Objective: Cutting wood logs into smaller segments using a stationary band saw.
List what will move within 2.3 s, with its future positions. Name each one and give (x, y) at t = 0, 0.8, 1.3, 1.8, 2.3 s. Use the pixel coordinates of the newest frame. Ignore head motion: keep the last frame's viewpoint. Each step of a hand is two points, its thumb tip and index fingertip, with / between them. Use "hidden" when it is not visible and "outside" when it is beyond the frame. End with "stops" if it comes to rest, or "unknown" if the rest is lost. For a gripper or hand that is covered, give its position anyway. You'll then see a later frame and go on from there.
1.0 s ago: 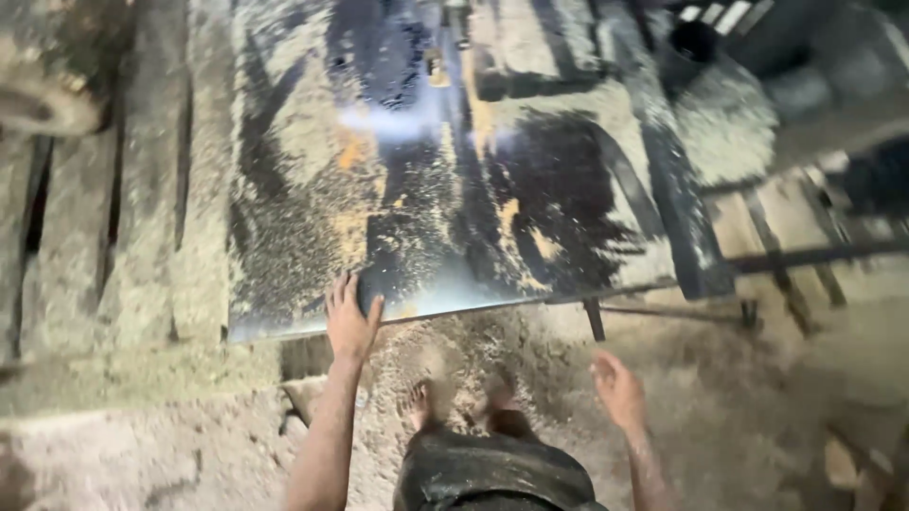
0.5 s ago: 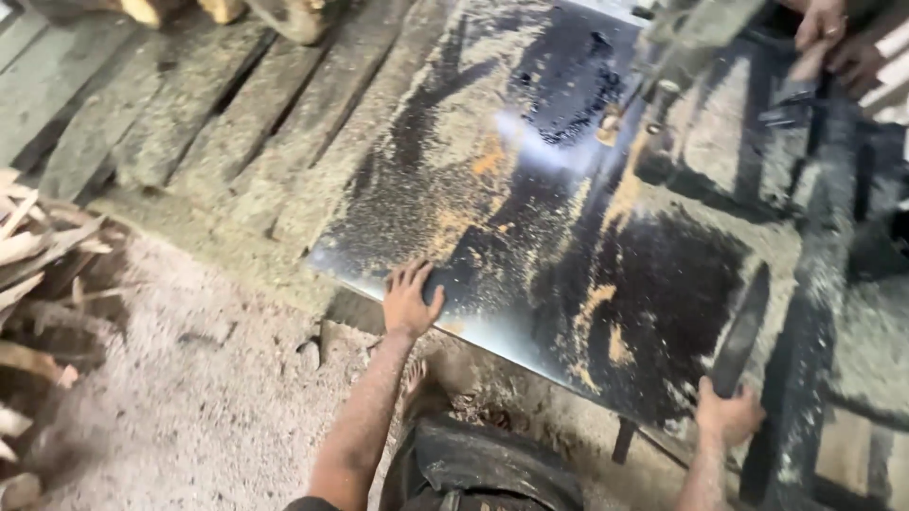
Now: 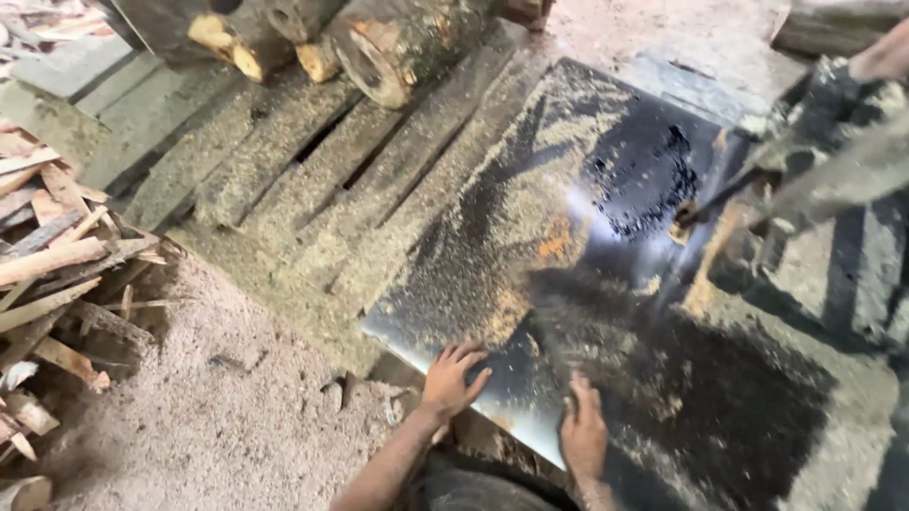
dark flat scraper strip: (560, 341) (393, 354) (517, 385) (821, 436) (716, 257)
left hand: (483, 371)/(479, 349) (411, 301)/(411, 292) (486, 329)/(487, 319) (512, 328)/(512, 319) (509, 301)/(508, 299)
right hand: (576, 404)/(585, 385) (454, 383)/(442, 359) (559, 409)/(544, 394) (785, 478)/(814, 476) (730, 275)/(744, 267)

